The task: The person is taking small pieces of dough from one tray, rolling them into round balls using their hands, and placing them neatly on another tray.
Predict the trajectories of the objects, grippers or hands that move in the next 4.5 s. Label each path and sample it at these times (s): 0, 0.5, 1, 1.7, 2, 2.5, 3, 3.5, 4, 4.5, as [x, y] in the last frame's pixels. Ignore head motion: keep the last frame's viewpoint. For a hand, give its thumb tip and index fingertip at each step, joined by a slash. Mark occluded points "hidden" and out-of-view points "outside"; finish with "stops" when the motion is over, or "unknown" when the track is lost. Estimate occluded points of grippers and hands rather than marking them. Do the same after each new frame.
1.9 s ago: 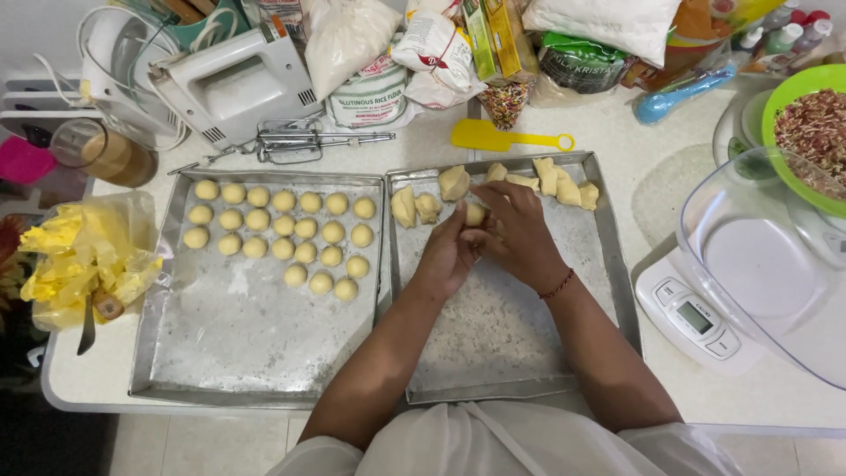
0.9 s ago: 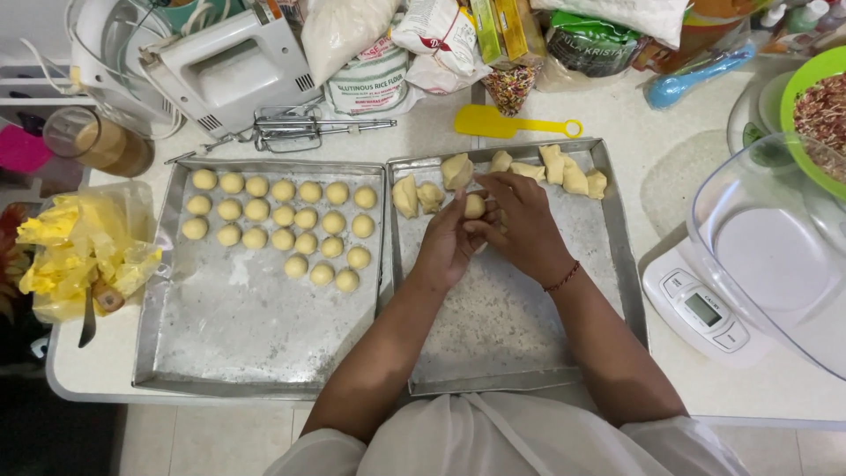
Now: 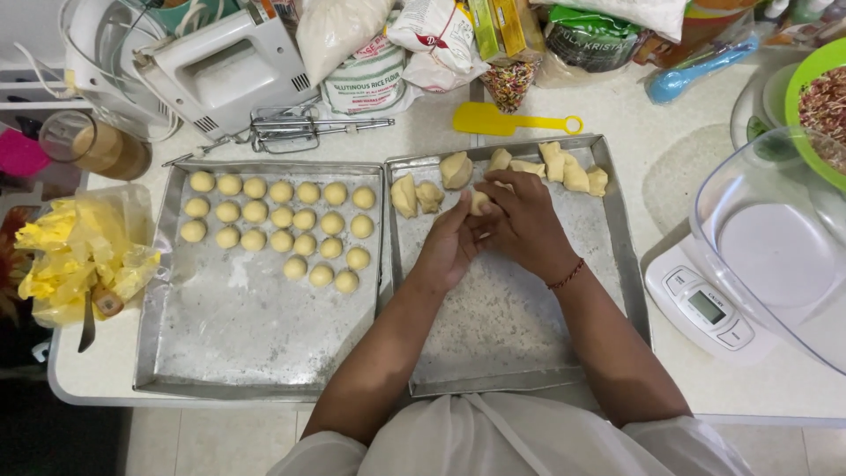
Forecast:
right hand: [483, 206]/[479, 188] [481, 209]/[479, 182] [468, 225]/[476, 183] stops

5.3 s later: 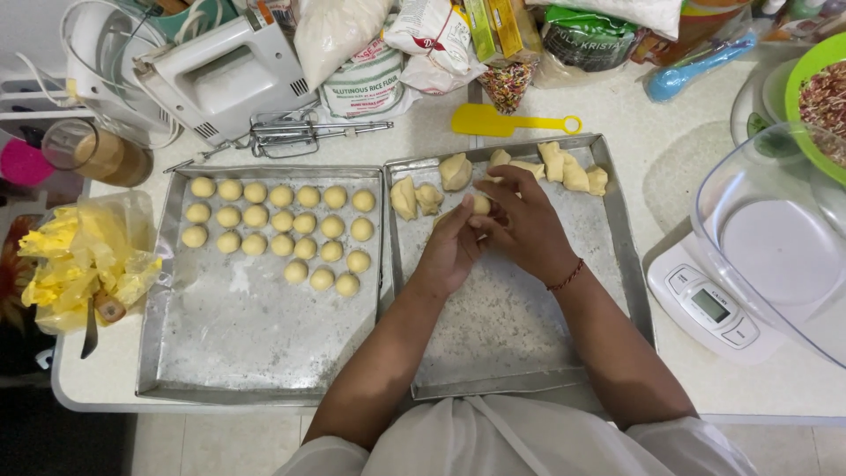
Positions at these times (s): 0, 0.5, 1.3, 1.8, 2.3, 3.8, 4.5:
left hand: [465, 192]/[487, 204] [468, 193]/[483, 207] [462, 185]/[488, 201] [460, 185]/[493, 204] [459, 187]/[493, 199] [467, 190]/[488, 205] [451, 182]/[499, 199]

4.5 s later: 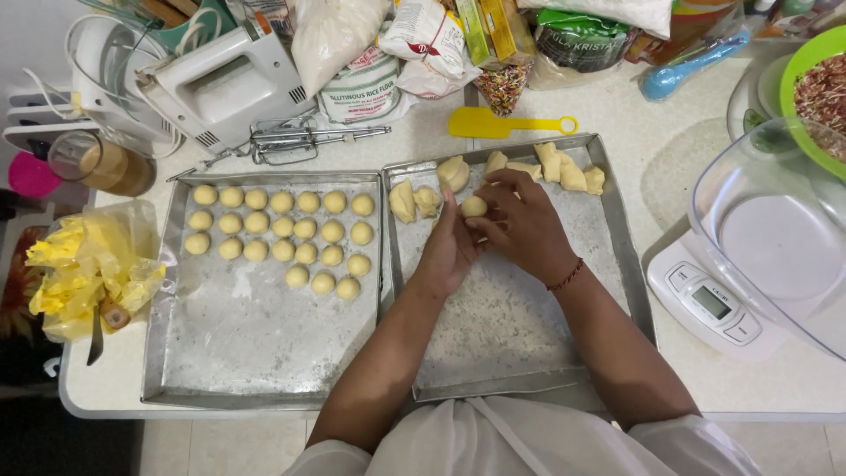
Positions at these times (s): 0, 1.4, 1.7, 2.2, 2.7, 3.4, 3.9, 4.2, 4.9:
round dough ball: [473, 206] [471, 207] [468, 207] [470, 205] [464, 200] [389, 244] [261, 276] [270, 275] [267, 275]
small lump of dough: hidden hidden hidden hidden [480, 245] [453, 250] [449, 250] [449, 249] [478, 238]
left hand: [447, 184]/[494, 200] [445, 184]/[495, 195] [446, 188]/[497, 202] [448, 188]/[496, 202] [450, 194]/[476, 195] [392, 251]/[375, 222] [265, 285]/[256, 268] [275, 286]/[256, 266] [480, 264]/[478, 230]
right hand: [472, 220]/[479, 195] [474, 222]/[478, 194] [469, 225]/[477, 188] [469, 221]/[478, 185] [499, 191]/[496, 172] [471, 261]/[464, 241] [469, 262]/[469, 245] [472, 262]/[470, 246] [490, 232]/[479, 217]

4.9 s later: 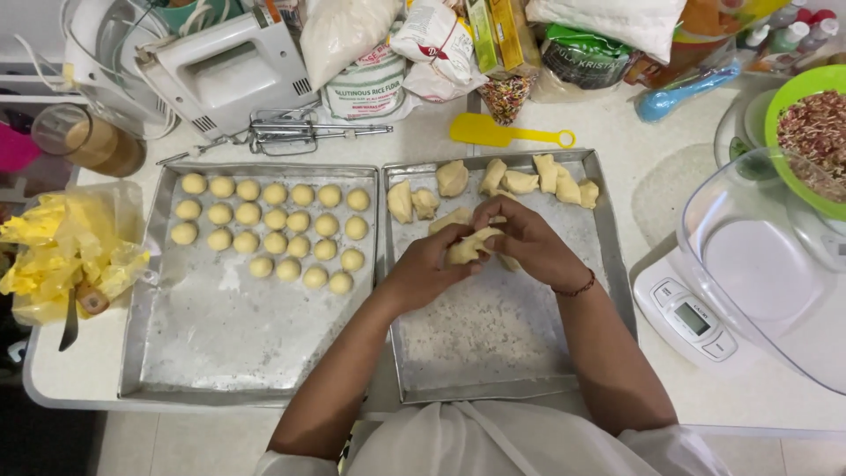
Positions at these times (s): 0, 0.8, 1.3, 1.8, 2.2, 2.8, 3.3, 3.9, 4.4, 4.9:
small lump of dough: [478, 242] [532, 273] [778, 225] [738, 258] [623, 203] [491, 238] [562, 221] [480, 235] [464, 240] [470, 250]
torn strip of dough: [460, 253] [455, 235] [463, 239] [465, 254] [473, 244] [459, 241] [462, 239] hidden hidden hidden
left hand: [480, 267]/[478, 234] [462, 232]/[464, 238] [472, 242]/[470, 239] [467, 255]/[476, 250] [468, 251]/[474, 224] [471, 246]/[472, 234] [466, 238]/[470, 232] [467, 238]/[475, 211] [458, 224]/[474, 223] [475, 243]/[491, 236]
right hand: [489, 237]/[480, 221] [516, 284]/[511, 275] [764, 226]/[798, 234] [716, 266]/[748, 241] [640, 210]/[629, 184] [480, 242]/[479, 234] [564, 217]/[547, 211] [484, 247]/[489, 225] [470, 253]/[474, 237] [466, 253]/[484, 228]

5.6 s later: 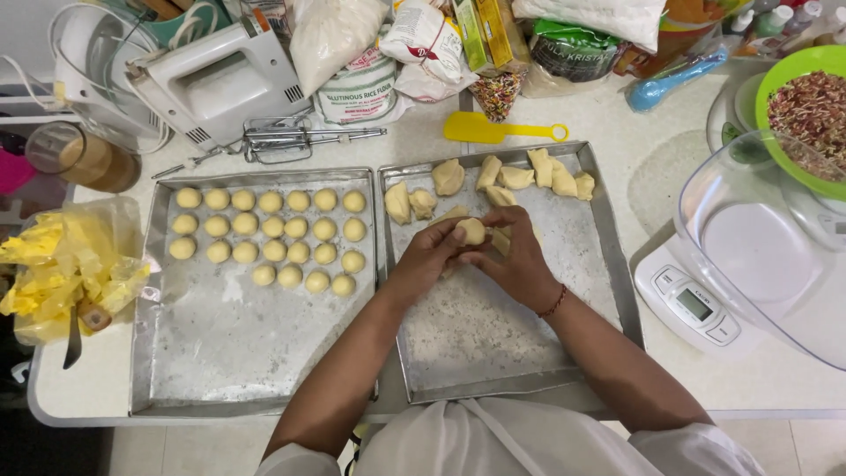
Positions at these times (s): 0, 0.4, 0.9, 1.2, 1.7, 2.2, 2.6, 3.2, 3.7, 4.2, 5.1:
small lump of dough: [471, 231] [467, 250] [474, 239] [469, 233] [461, 239] [473, 235] [463, 245] [474, 253] [460, 249] [473, 252] [478, 253]
left hand: [461, 230]/[474, 221] [463, 233]/[481, 229] [474, 240]/[484, 228] [463, 226]/[477, 226] [468, 242]/[475, 227] [468, 231]/[485, 234] [461, 229]/[475, 231] [475, 237]/[487, 231] [462, 235]/[476, 232] [475, 235]/[486, 229] [474, 239]/[488, 229]
right hand: [467, 250]/[491, 215] [462, 254]/[475, 251] [482, 242]/[481, 231] [466, 252]/[479, 215] [465, 256]/[485, 239] [481, 239]/[481, 217] [465, 248]/[472, 246] [483, 237]/[474, 228] [461, 253]/[473, 250] [479, 242]/[476, 234] [484, 240]/[479, 234]

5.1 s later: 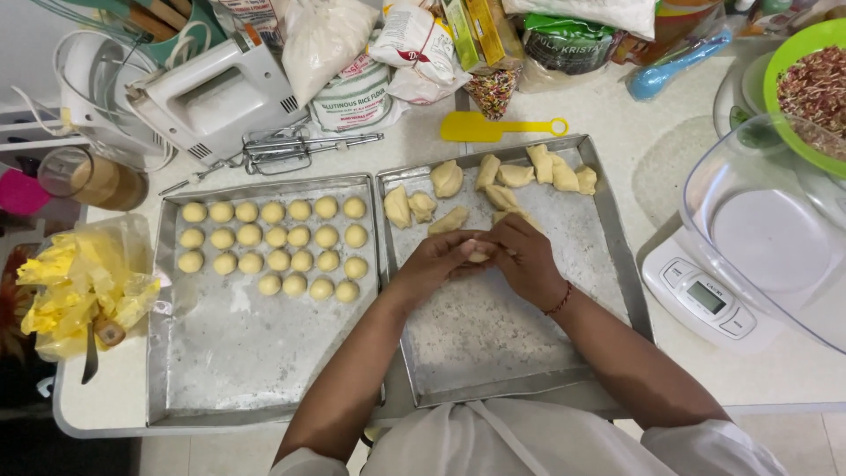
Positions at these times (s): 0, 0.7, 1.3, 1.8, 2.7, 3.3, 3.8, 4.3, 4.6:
small lump of dough: [477, 254] [459, 253] [466, 246] [467, 241] [456, 241] [459, 242] [441, 228] [454, 235] [458, 247]
tiny scrap of dough: hidden hidden hidden hidden hidden [488, 247] [524, 209] [511, 213] hidden
left hand: [471, 241]/[487, 230] [470, 255]/[464, 219] [464, 231]/[472, 220] [468, 238]/[471, 220] [473, 244]/[471, 230] [470, 245]/[467, 231] [452, 229]/[437, 209] [462, 235]/[454, 214] [471, 251]/[466, 222]
right hand: [483, 241]/[478, 235] [459, 267]/[458, 228] [463, 258]/[465, 211] [469, 252]/[470, 232] [471, 249]/[468, 233] [484, 247]/[481, 235] [531, 211]/[528, 200] [519, 216]/[530, 214] [467, 263]/[469, 227]

